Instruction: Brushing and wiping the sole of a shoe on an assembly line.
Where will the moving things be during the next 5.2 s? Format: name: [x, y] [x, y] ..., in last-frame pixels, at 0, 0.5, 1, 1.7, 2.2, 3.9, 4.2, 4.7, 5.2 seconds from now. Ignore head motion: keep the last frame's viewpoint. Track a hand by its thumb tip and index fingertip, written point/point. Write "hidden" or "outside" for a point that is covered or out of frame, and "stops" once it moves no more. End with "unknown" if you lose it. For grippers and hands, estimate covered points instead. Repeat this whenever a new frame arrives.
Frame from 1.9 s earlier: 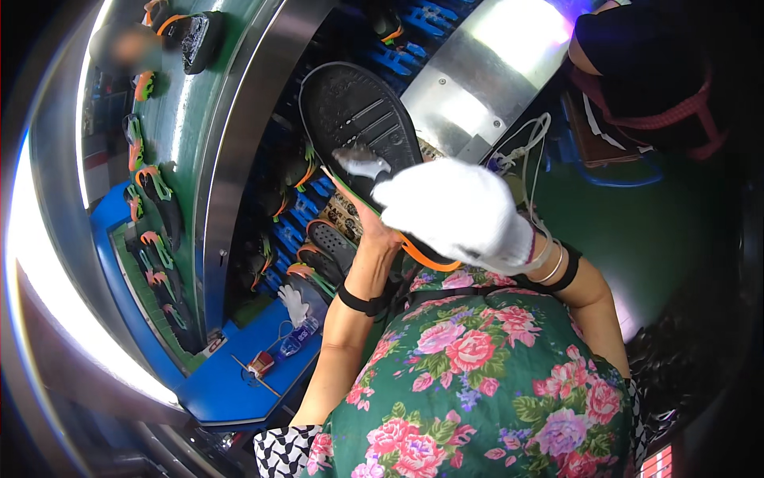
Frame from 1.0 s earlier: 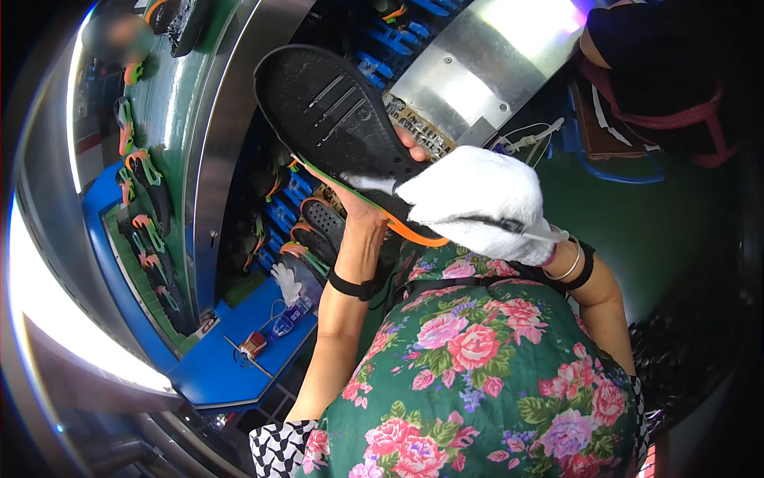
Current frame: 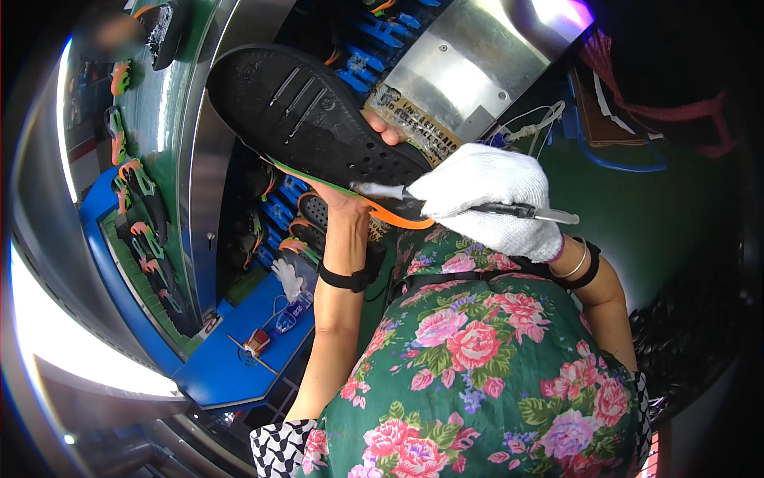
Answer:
black shoe sole with orange and green trim: [320, 131] [317, 127] [313, 122] [310, 114] [316, 105] [313, 99] [316, 93] [341, 74] [335, 71]
glue brush with feed tube: [448, 201] [448, 207] [459, 195] [465, 184] [477, 187] [502, 201] [502, 207] [494, 210] [497, 212]
left hand: [272, 162]/[354, 110] [262, 166]/[348, 102] [285, 143]/[353, 107] [270, 138]/[348, 99] [264, 140]/[356, 89] [307, 133]/[394, 102] [284, 146]/[390, 96] [269, 120]/[404, 76] [249, 118]/[395, 65]
right hand: [440, 220]/[433, 212] [444, 218]/[440, 213] [449, 212]/[446, 203] [461, 195]/[459, 184] [469, 196]/[470, 188] [505, 222]/[503, 215] [508, 234]/[501, 230] [507, 250]/[497, 240] [514, 252]/[504, 247]

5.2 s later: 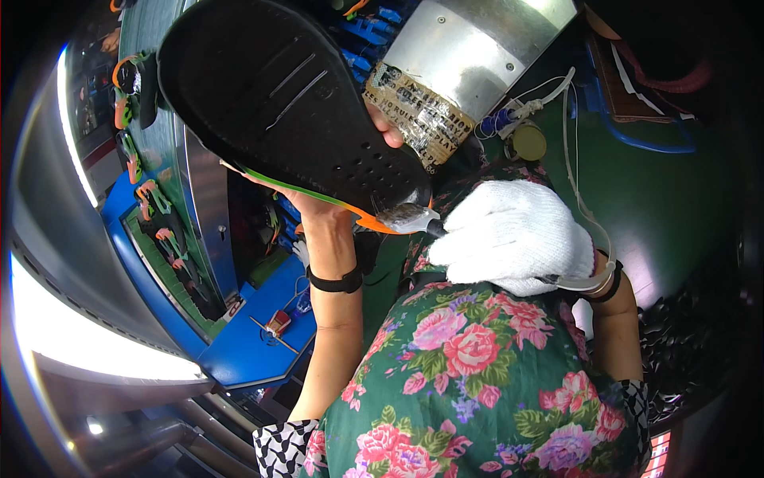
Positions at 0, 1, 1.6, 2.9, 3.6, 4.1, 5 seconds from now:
black shoe sole with orange and green trim: [296, 117] [334, 96] [350, 100] [294, 112] [298, 106] [310, 99] [313, 100]
glue brush with feed tube: [456, 237] [464, 168] [464, 150] [378, 201] [380, 197] [392, 195] [386, 198]
left hand: [231, 170]/[352, 100] [239, 111]/[348, 52] [279, 86]/[356, 62] [222, 124]/[318, 79] [224, 120]/[326, 67] [230, 104]/[338, 54] [227, 93]/[336, 52]
right hand: [473, 273]/[456, 273] [465, 178]/[465, 172] [478, 156]/[467, 144] [396, 231]/[384, 231] [400, 237]/[372, 230] [409, 229]/[384, 221] [406, 222]/[388, 214]

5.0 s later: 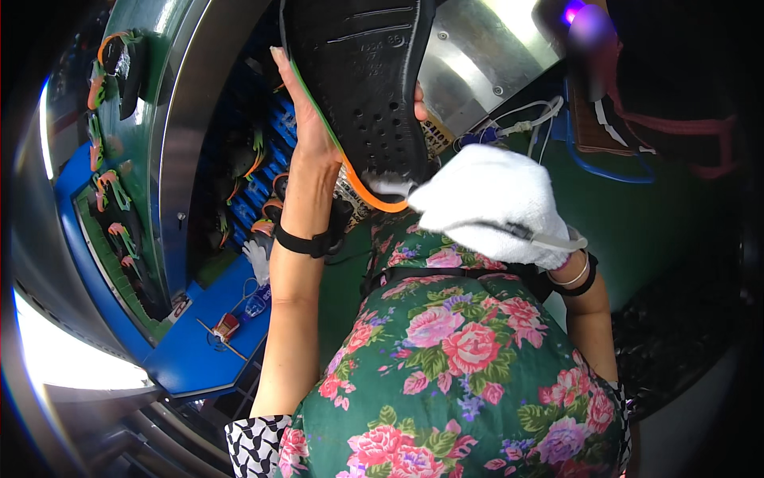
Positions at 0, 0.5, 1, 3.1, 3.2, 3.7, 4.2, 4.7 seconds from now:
black shoe sole with orange and green trim: [362, 84] [380, 81] [428, 94] [392, 86] [377, 89] [352, 69] [324, 72] [310, 77]
glue brush with feed tube: [436, 203] [452, 226] [434, 182] [382, 101] [390, 99] [391, 106] [407, 142] [403, 177]
left hand: [261, 50]/[402, 42] [283, 37]/[418, 49] [375, 31]/[423, 58] [363, 110]/[420, 98] [340, 118]/[409, 92] [320, 90]/[411, 65] [277, 96]/[357, 35] [264, 95]/[351, 36]
right hand: [450, 230]/[439, 220] [459, 245]/[453, 240] [447, 216]/[435, 212] [393, 154]/[358, 108] [413, 150]/[381, 110] [392, 152]/[368, 113] [411, 160]/[392, 149] [408, 200]/[390, 199]

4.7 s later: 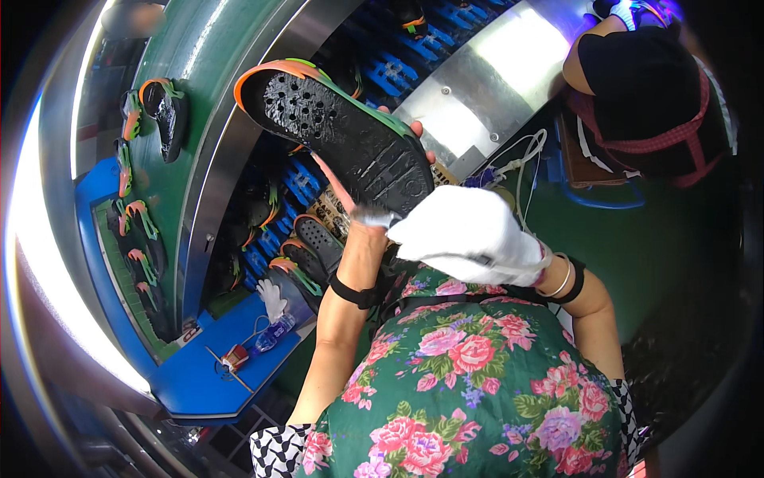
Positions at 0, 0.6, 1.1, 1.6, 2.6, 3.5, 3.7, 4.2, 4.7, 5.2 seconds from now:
black shoe sole with orange and green trim: [346, 141] [349, 139] [378, 135] [417, 130] [401, 151] [278, 152] [247, 140] [196, 26] stops
glue brush with feed tube: [420, 233] [425, 242] [424, 267] [428, 247] [452, 133] [516, 162] [511, 162] [483, 158] [501, 133] [512, 130]
left hand: [306, 152]/[381, 107] [303, 150]/[381, 107] [314, 147]/[404, 117] [348, 140]/[391, 130] [358, 151]/[414, 142] [253, 183]/[287, 157] [199, 192]/[275, 126] [162, 76]/[228, 24] unknown
right hand: [424, 252]/[409, 250] [426, 256]/[413, 254] [438, 289]/[421, 288] [444, 271]/[422, 273] [444, 139]/[429, 132] [534, 172]/[539, 159] [526, 165]/[530, 152] [488, 160]/[488, 154] [510, 143]/[513, 130] [521, 139]/[515, 128]

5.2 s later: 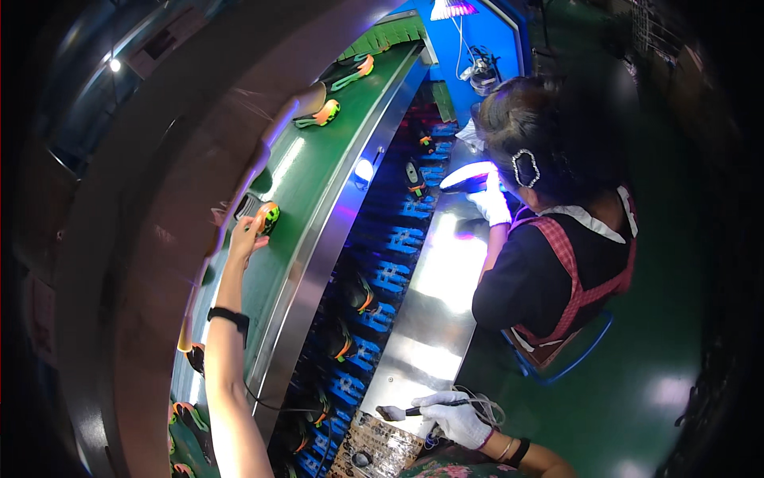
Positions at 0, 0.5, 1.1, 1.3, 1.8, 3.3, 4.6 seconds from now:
black shoe sole with orange and green trim: [257, 215] [248, 374] [361, 460] [352, 470] [354, 460] [344, 444] [322, 449]
glue brush with feed tube: [418, 410] [420, 418] [370, 454] [358, 461] [334, 457] [346, 473] outside
left hand: [259, 219]/[259, 222] [261, 407]/[249, 375] [364, 471]/[380, 443] [324, 465]/[365, 450] [324, 467]/[355, 437] [326, 460]/[368, 434] [302, 463]/[342, 436]
right hand: [426, 412]/[419, 408] [424, 421]/[419, 416] [378, 461]/[365, 454] [363, 468]/[356, 461] [347, 468]/[333, 462] outside outside

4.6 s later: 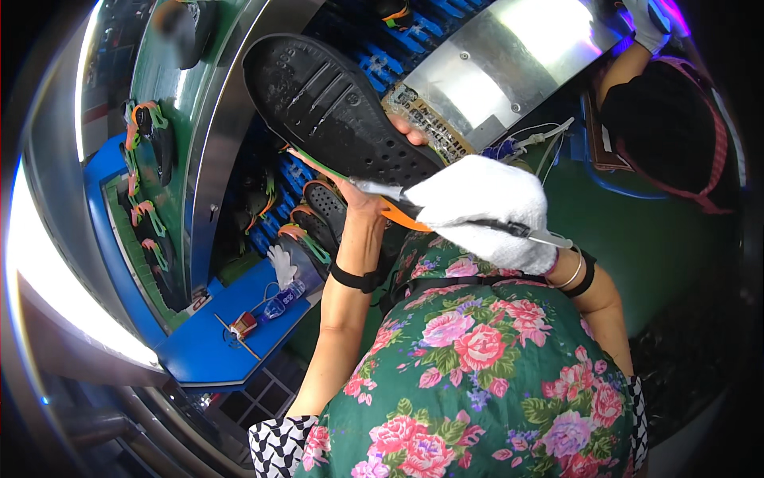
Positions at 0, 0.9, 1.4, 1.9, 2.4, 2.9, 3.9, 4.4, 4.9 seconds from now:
black shoe sole with orange and green trim: [338, 125] [338, 121] [339, 116] [339, 111] [339, 109] [347, 103] [345, 99] [347, 94] [349, 88]
glue brush with feed tube: [430, 206] [451, 210] [452, 209] [461, 201] [468, 209] [466, 215] [482, 209] [487, 201] [484, 208]
left hand: [290, 162]/[377, 111] [277, 162]/[369, 104] [277, 160]/[373, 99] [294, 140]/[381, 103] [310, 126]/[388, 109] [284, 142]/[398, 97] [289, 139]/[402, 94] [295, 128]/[402, 92] [310, 117]/[407, 90]
right hand: [442, 226]/[427, 213] [454, 224]/[445, 215] [458, 224]/[450, 218] [463, 218]/[456, 210] [471, 228]/[462, 221] [468, 238]/[459, 229] [484, 238]/[475, 226] [490, 230]/[483, 223] [489, 232]/[483, 224]

